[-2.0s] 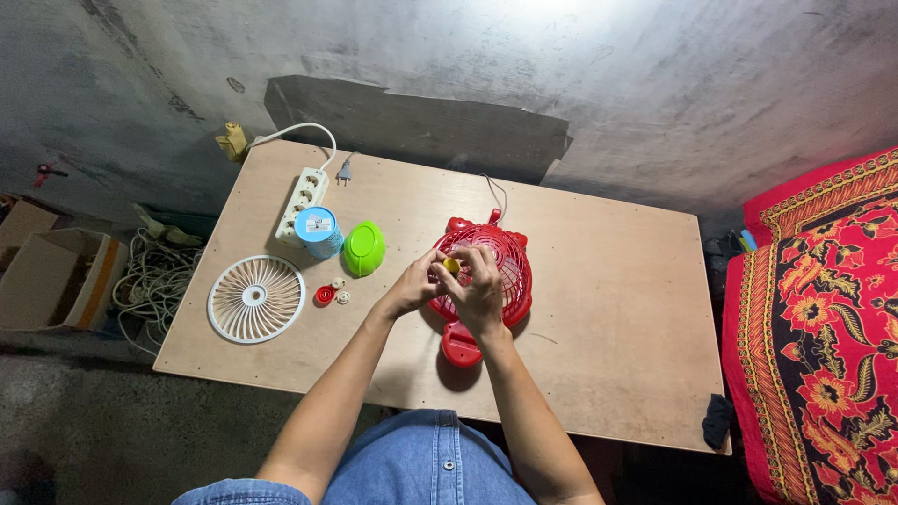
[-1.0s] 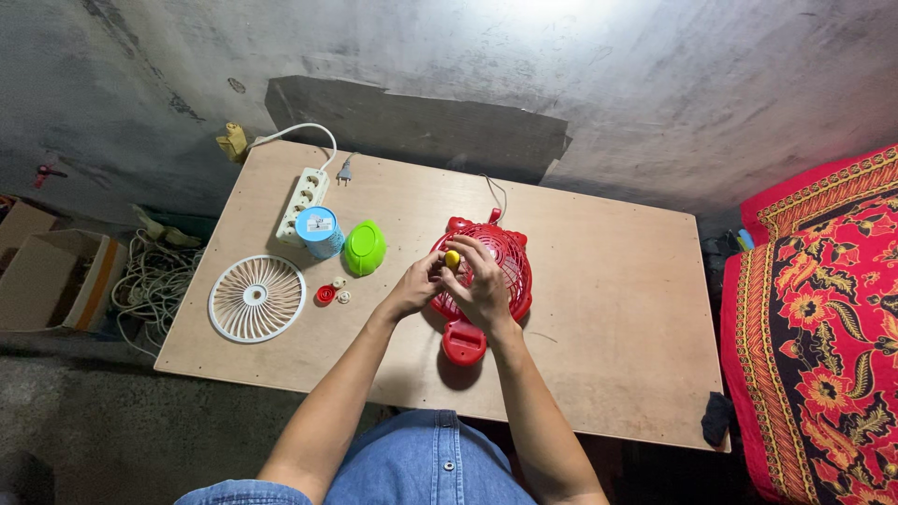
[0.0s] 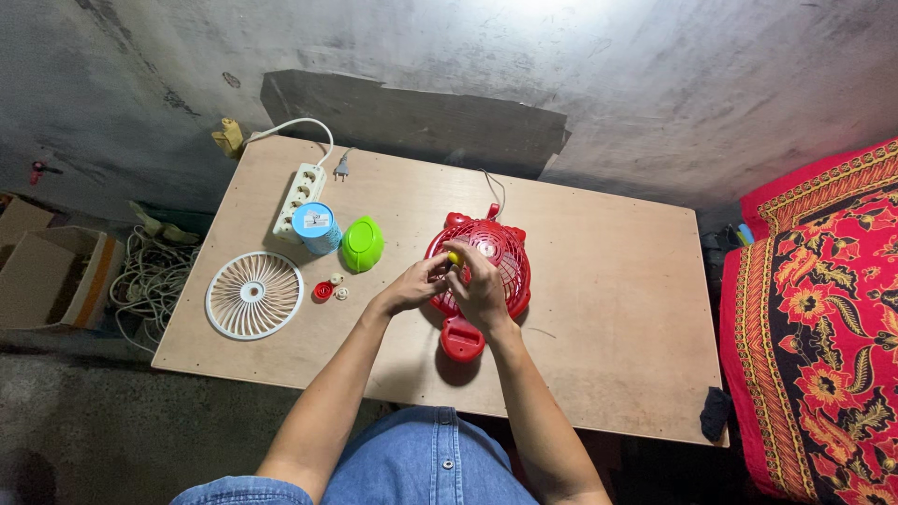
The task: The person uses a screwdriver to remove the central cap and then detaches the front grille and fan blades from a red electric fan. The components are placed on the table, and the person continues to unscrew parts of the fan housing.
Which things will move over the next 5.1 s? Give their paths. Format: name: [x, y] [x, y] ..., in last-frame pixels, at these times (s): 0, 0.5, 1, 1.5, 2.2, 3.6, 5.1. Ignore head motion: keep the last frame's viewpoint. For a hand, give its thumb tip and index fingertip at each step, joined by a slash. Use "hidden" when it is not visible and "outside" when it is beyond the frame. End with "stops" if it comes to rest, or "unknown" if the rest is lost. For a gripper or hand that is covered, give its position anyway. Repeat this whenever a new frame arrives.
left hand: [454, 281]/[459, 256] [458, 282]/[460, 256] [453, 284]/[453, 256] [456, 287]/[452, 262] [455, 282]/[456, 253] [450, 284]/[450, 277] [449, 308]/[458, 307]
right hand: [448, 267]/[445, 241] [448, 268]/[448, 242] [447, 262]/[455, 242] [449, 260]/[457, 246] [449, 269]/[449, 239] [443, 269]/[464, 237] [451, 277]/[464, 255]

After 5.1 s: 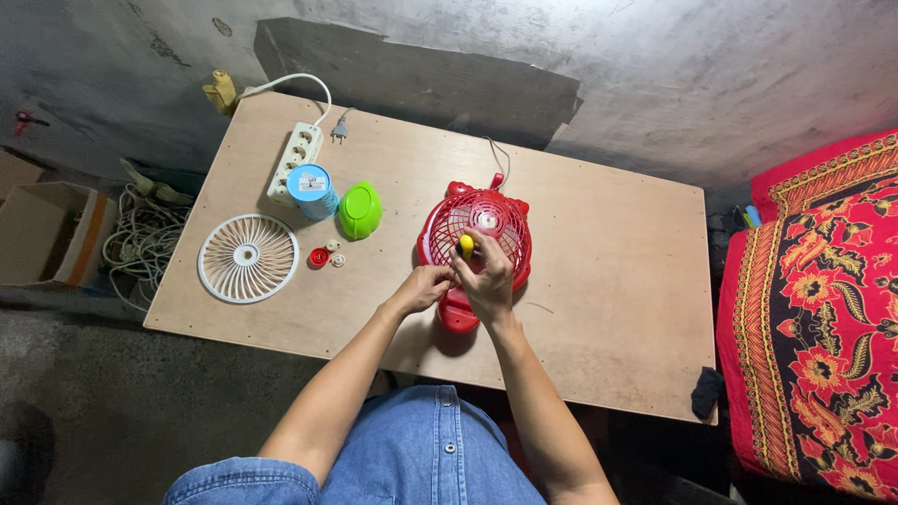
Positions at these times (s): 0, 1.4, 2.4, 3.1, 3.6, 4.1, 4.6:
yellow-handled screwdriver: [466, 245] [457, 256] [457, 263] [458, 266] [458, 267] [463, 268] [460, 260]
left hand: [447, 283]/[456, 282] [457, 286]/[463, 248] [457, 283]/[456, 267] [464, 283]/[454, 270] [456, 286]/[456, 266] [456, 284]/[455, 266] [452, 282]/[467, 264]
right hand: [452, 250]/[466, 227] [446, 260]/[454, 238] [446, 264]/[469, 251] [447, 266]/[465, 262] [445, 268]/[463, 257] [448, 270]/[466, 250] [455, 275]/[453, 240]

